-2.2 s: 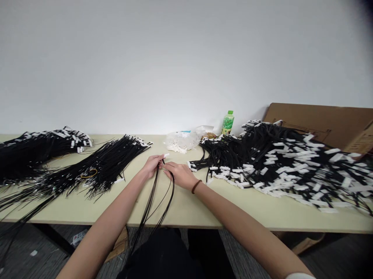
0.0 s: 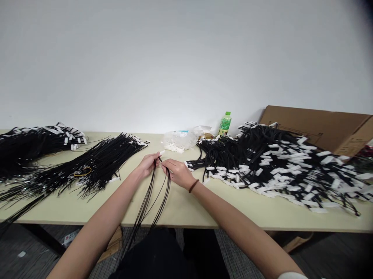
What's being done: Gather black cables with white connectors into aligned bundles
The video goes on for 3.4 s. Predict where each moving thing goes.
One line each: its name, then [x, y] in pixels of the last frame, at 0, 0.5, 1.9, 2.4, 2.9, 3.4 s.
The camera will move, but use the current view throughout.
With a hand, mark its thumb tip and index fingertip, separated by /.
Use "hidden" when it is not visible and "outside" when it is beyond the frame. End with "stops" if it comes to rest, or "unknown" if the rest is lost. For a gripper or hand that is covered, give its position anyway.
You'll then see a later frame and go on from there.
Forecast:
right hand: [164, 167]/[160, 166] [163, 168]/[160, 169] [162, 169]/[159, 169] [162, 169]/[159, 169] [167, 163]/[163, 162] [181, 145]/[180, 144]

